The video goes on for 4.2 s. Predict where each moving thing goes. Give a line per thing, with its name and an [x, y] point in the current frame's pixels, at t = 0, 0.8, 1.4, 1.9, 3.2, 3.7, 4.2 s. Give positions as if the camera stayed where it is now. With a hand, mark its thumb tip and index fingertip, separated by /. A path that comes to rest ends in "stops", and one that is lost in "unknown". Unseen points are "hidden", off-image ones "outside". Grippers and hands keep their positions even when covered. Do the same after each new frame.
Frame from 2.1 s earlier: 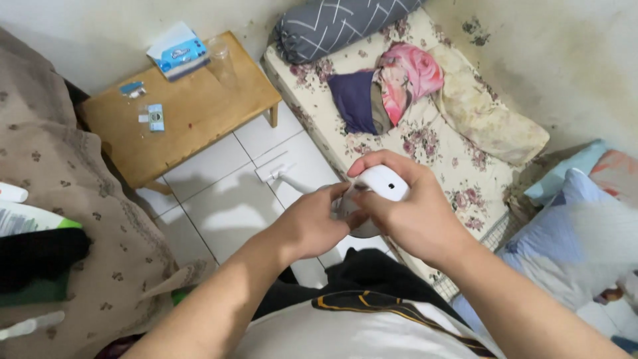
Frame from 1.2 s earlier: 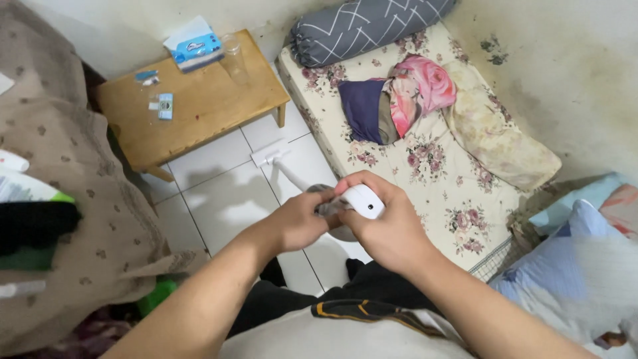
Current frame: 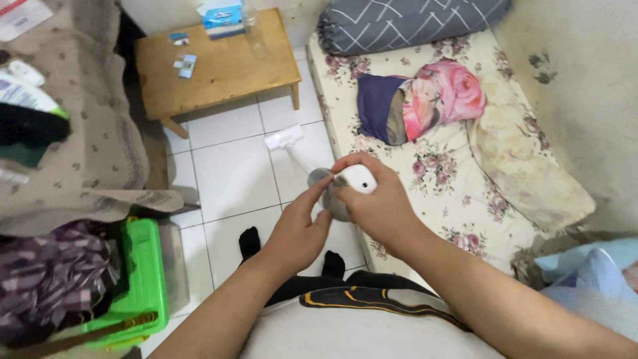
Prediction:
white stick vacuum cleaner: [337, 191] [308, 186] [279, 163] [268, 157] [290, 160] [335, 174] [369, 179]
left hand: [329, 214]/[331, 176] [326, 240]/[308, 206] [296, 208]/[296, 176] [281, 198]/[275, 170] [309, 210]/[302, 179] [351, 216]/[336, 193] [382, 207]/[373, 177]
right hand: [338, 192]/[335, 174] [285, 191]/[288, 162] [270, 158]/[264, 140] [261, 156]/[259, 139] [275, 155]/[277, 139] [334, 168]/[330, 152] [365, 181]/[364, 163]

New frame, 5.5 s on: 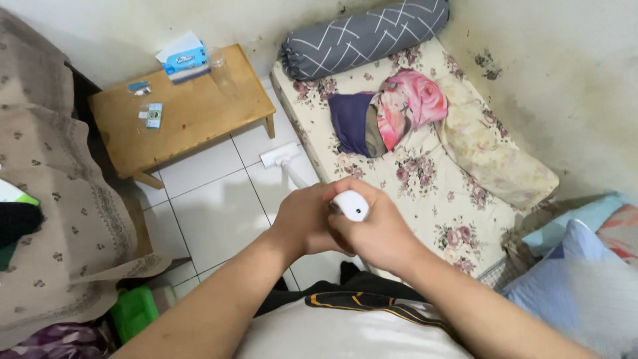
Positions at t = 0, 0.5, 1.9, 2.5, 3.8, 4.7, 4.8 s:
white stick vacuum cleaner: [334, 209] [337, 206] [406, 228] [379, 224] [202, 283] [189, 269] [188, 276]
left hand: [352, 252]/[346, 211] [355, 248]/[346, 207] [425, 272]/[403, 240] [398, 277]/[375, 237] [233, 326]/[228, 286] [219, 300]/[217, 260] [211, 315]/[217, 272]
right hand: [331, 220]/[325, 205] [337, 215]/[330, 201] [407, 232]/[399, 220] [375, 225]/[371, 216] [179, 281]/[181, 267] [165, 281]/[160, 263] [161, 278]/[155, 261]

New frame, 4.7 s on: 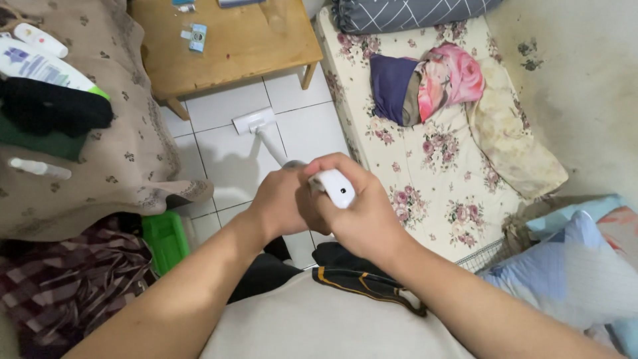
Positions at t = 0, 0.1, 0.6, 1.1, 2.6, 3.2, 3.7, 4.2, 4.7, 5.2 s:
white stick vacuum cleaner: [317, 190] [321, 196] [324, 202] [342, 217] [446, 284] [356, 292] [300, 264] [281, 272] [280, 265] [283, 251]
left hand: [330, 227]/[324, 191] [327, 239]/[325, 202] [320, 239]/[323, 200] [340, 257]/[338, 215] [443, 337]/[422, 290] [347, 339]/[340, 291] [291, 310]/[301, 253] [277, 317]/[288, 257] [294, 328]/[290, 228] [293, 294]/[291, 231]
right hand: [315, 194]/[309, 176] [319, 189]/[315, 172] [319, 201]/[320, 185] [337, 217]/[338, 200] [462, 289]/[446, 275] [354, 298]/[348, 280] [294, 270]/[294, 251] [267, 275]/[272, 262] [269, 261]/[272, 247] [271, 246]/[271, 230]

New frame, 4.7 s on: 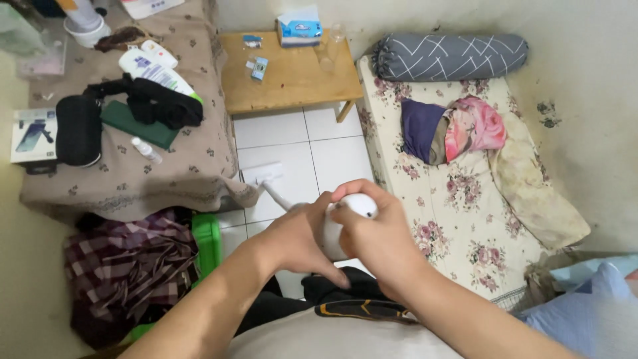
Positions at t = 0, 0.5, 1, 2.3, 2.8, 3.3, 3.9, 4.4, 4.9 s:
white stick vacuum cleaner: [335, 225] [337, 215] [329, 213] [313, 260] [351, 289] [419, 348] outside outside outside
left hand: [342, 285]/[337, 206] [341, 259]/[339, 206] [338, 261]/[325, 201] [314, 308]/[311, 270] [359, 352]/[350, 313] outside/[401, 356] outside outside outside
right hand: [332, 212]/[335, 201] [335, 199]/[334, 189] [336, 211]/[322, 175] [303, 260]/[301, 236] [342, 290]/[337, 269] outside/[416, 339] outside outside outside

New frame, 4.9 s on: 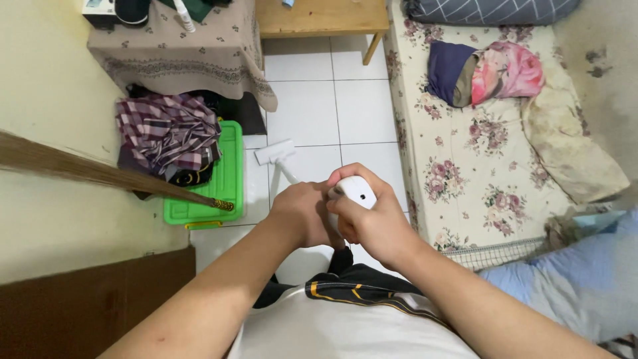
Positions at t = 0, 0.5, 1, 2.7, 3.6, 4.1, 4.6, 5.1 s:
white stick vacuum cleaner: [336, 205] [311, 241] [298, 252] [344, 250] [320, 242] [304, 250] [323, 267] [381, 276]
left hand: [338, 253]/[332, 222] [303, 289]/[309, 248] [292, 302]/[308, 252] [361, 290]/[345, 224] [331, 277]/[326, 232] [317, 292]/[321, 229] [326, 323]/[330, 241] [387, 331]/[382, 278]
right hand: [332, 206]/[331, 189] [304, 236]/[306, 220] [288, 248]/[293, 227] unknown

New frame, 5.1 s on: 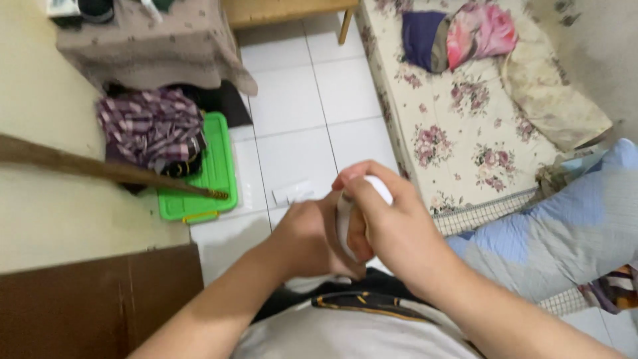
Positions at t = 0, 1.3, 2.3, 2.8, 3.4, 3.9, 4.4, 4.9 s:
white stick vacuum cleaner: [346, 219] [366, 185] [281, 194] [270, 179] [286, 197] [321, 189] [374, 217] [428, 236]
left hand: [359, 271]/[354, 226] [397, 216]/[367, 166] [277, 212]/[303, 189] [264, 210]/[281, 174] [277, 231]/[293, 182] [309, 220]/[322, 184] [363, 259]/[365, 210] [433, 300]/[418, 228]
right hand: [350, 181]/[335, 193] [376, 144]/[365, 156] [257, 157]/[264, 129] [263, 149]/[268, 149] [280, 164]/[285, 167] [324, 155]/[326, 161] [388, 203]/[385, 204] [440, 225]/[431, 226]

